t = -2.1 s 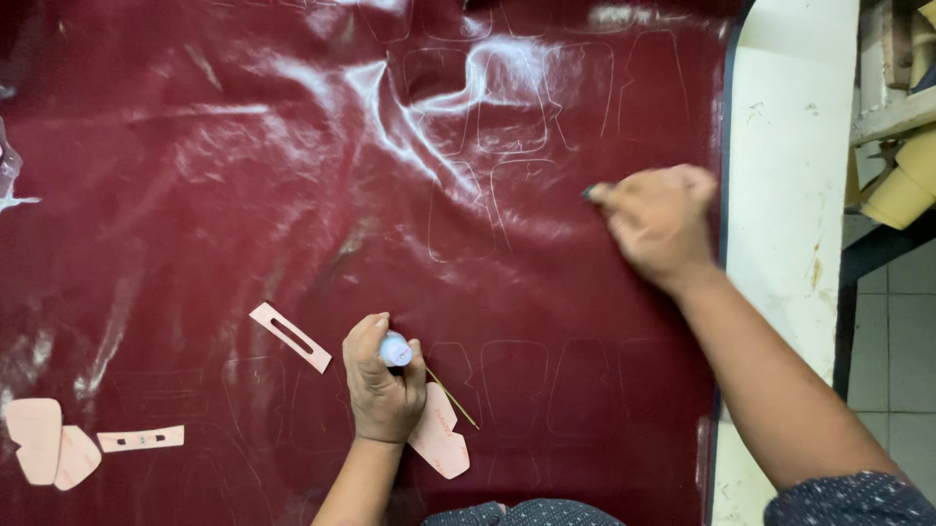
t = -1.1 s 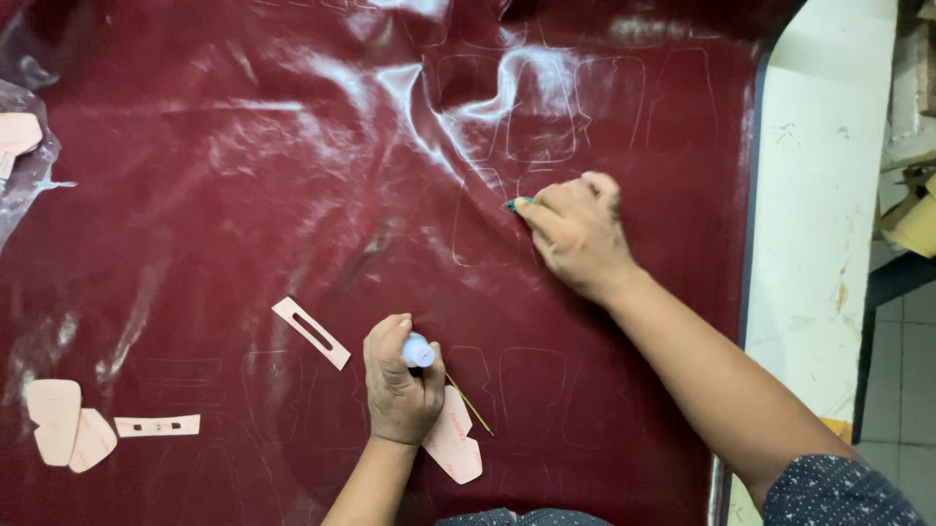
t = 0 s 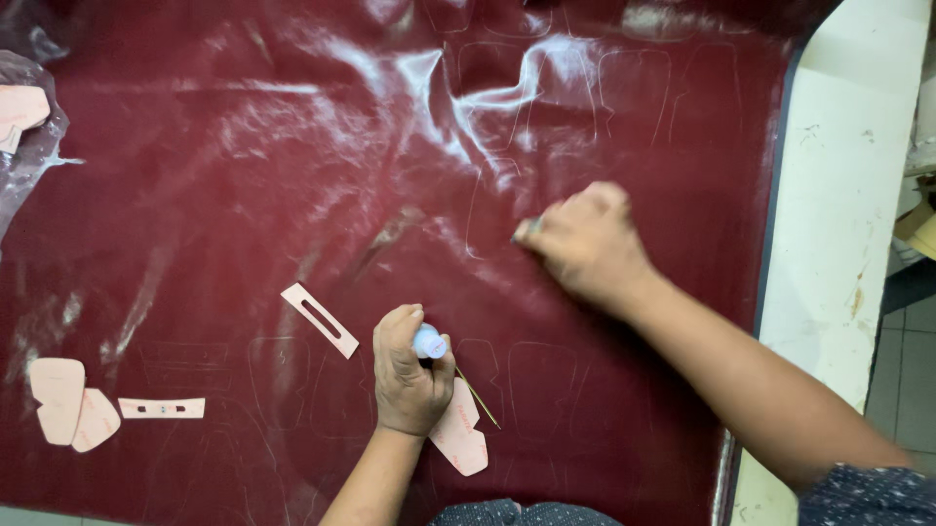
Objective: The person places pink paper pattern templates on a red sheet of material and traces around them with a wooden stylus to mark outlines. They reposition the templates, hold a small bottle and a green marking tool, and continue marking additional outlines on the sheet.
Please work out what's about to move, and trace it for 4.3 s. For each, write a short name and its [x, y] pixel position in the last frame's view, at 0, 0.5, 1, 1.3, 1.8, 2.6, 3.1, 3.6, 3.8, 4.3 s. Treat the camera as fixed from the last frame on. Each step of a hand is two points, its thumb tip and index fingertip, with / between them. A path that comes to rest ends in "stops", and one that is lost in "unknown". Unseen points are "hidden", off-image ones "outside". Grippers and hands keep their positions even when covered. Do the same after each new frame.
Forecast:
small green wad of cloth: [526, 229] [510, 245] [522, 241] [527, 256] [530, 275] [499, 254] [496, 187] [481, 176] [499, 143] [494, 132]
right hand: [534, 232]/[530, 239] [529, 243]/[514, 233] [540, 241]/[523, 231] [540, 256]/[529, 247] [544, 276]/[530, 268] [520, 257]/[500, 249] [518, 197]/[498, 182] [503, 181]/[486, 177] [508, 154]/[497, 156] [497, 156]/[481, 152]

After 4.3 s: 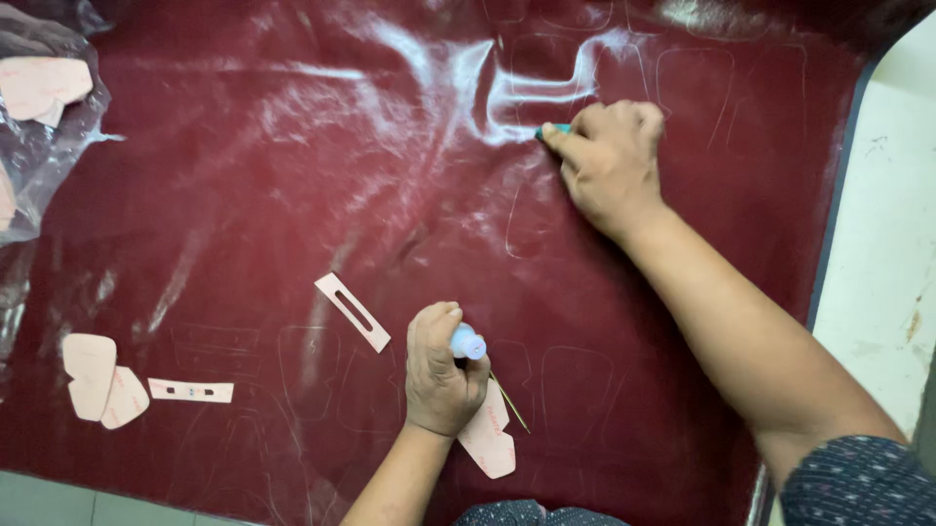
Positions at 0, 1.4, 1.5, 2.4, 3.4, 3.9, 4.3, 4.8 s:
small white bottle with red label: [464, 342] [481, 326] [482, 326] [432, 336] stops
small green wad of cloth: [550, 131] [518, 314] [518, 314] [527, 175] [529, 260] [543, 263] [541, 200] [569, 146]
left hand: [480, 339]/[457, 311] [478, 340]/[471, 303] [472, 342]/[476, 304] [462, 335]/[420, 309] stops
right hand: [550, 156]/[534, 152] [534, 332]/[522, 311] [532, 331]/[521, 311] [534, 184]/[532, 180] [539, 278]/[529, 268] [553, 284]/[545, 271] [562, 212]/[547, 206] [578, 167]/[566, 160]

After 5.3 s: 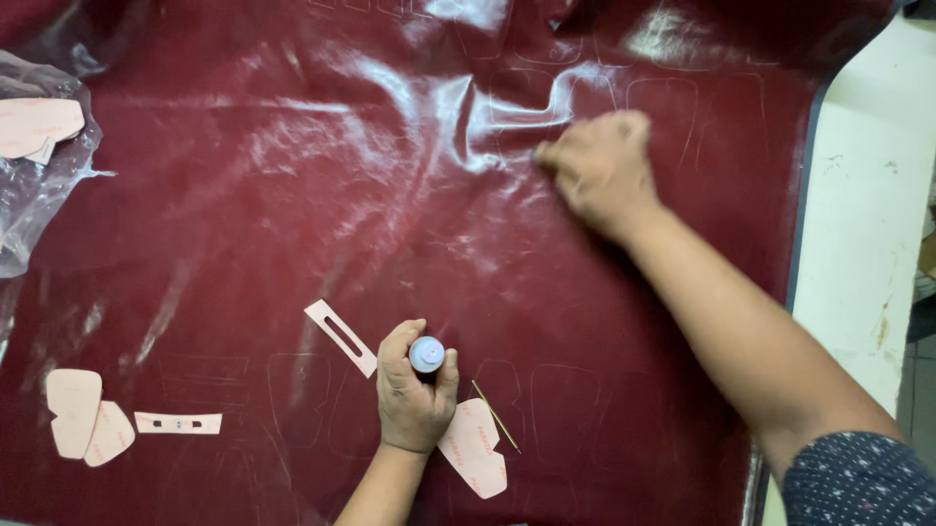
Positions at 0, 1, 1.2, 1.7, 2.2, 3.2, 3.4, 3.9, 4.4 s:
small green wad of cloth: [541, 152] [580, 67] [543, 86] [535, 69] [520, 63] [473, 110] [501, 94] [505, 109] [505, 127]
right hand: [560, 160]/[541, 160] [585, 86]/[575, 82] [551, 105]/[540, 104] [543, 85]/[531, 77] [528, 75]/[519, 72] [494, 121]/[483, 112] [513, 109]/[497, 108] [513, 128]/[506, 126] [512, 146]/[503, 139]

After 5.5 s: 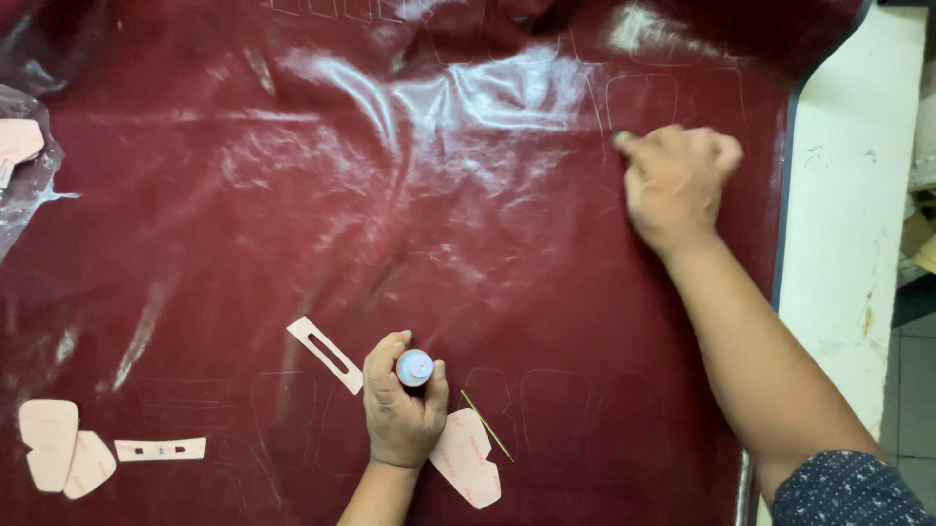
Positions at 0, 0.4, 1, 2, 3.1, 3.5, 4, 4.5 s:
small green wad of cloth: [619, 139] [587, 152] [585, 119] [568, 94] [620, 71] [629, 67] [620, 92] [629, 101]
right hand: [617, 168]/[604, 162] [615, 164]/[599, 149] [613, 126]/[596, 120] [597, 104]/[583, 98] [633, 90]/[617, 86] [645, 90]/[626, 83] [644, 109]/[629, 103] [650, 113]/[640, 111]

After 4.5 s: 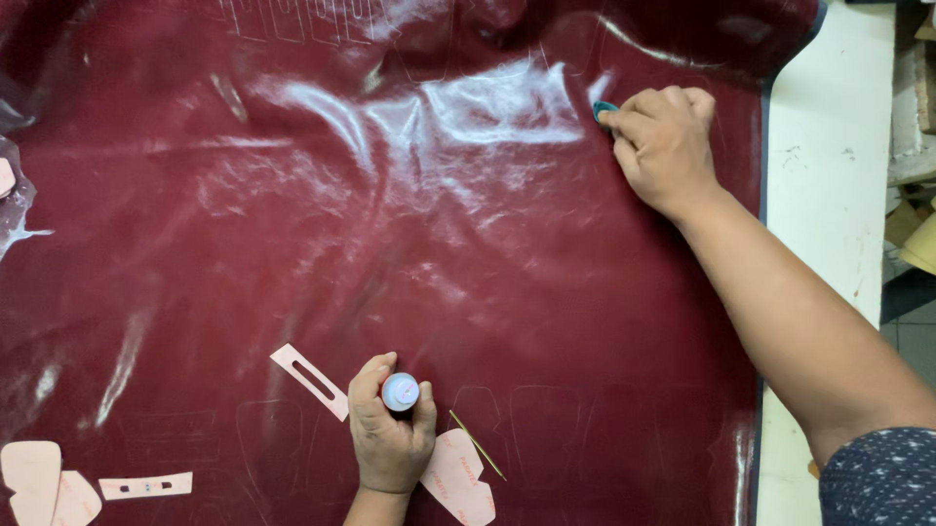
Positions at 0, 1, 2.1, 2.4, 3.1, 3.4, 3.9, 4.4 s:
small white bottle with red label: [399, 393] [401, 392] [421, 380] [502, 380] [531, 377] [532, 373] [419, 354] [419, 352]
small green wad of cloth: [603, 111] [647, 160] [602, 274] [547, 370] [565, 367] [552, 370] [632, 210] [656, 121]
left hand: [426, 383]/[382, 365] [429, 383]/[387, 363] [439, 393]/[412, 355] [492, 402]/[495, 354] [519, 386]/[541, 352] [524, 376]/[544, 349] [455, 349]/[421, 321] [452, 342]/[411, 316]
right hand: [624, 122]/[614, 120] [664, 177]/[655, 177] [622, 277]/[620, 269] [560, 388]/[554, 359] [563, 379]/[556, 349] [563, 371]/[550, 350] [643, 224]/[645, 211] [657, 132]/[655, 130]

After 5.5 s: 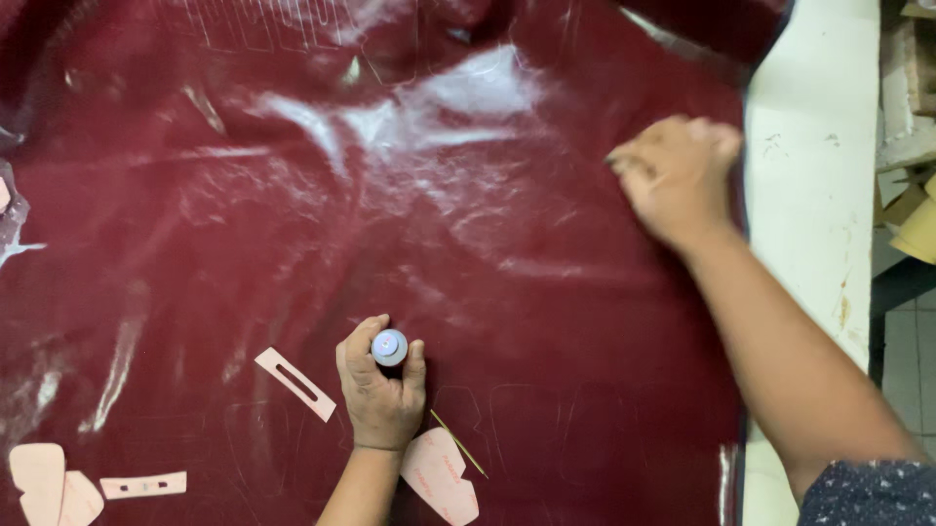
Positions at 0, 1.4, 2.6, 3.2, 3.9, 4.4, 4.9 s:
small green wad of cloth: [611, 159] [586, 172] [682, 57] [675, 60] [666, 81] [680, 98] [690, 62]
right hand: [626, 165]/[620, 166] [601, 174]/[589, 177] [684, 58]/[677, 54] [681, 58]/[678, 58] [679, 82]/[679, 76] [690, 97]/[691, 100] [697, 64]/[689, 65]

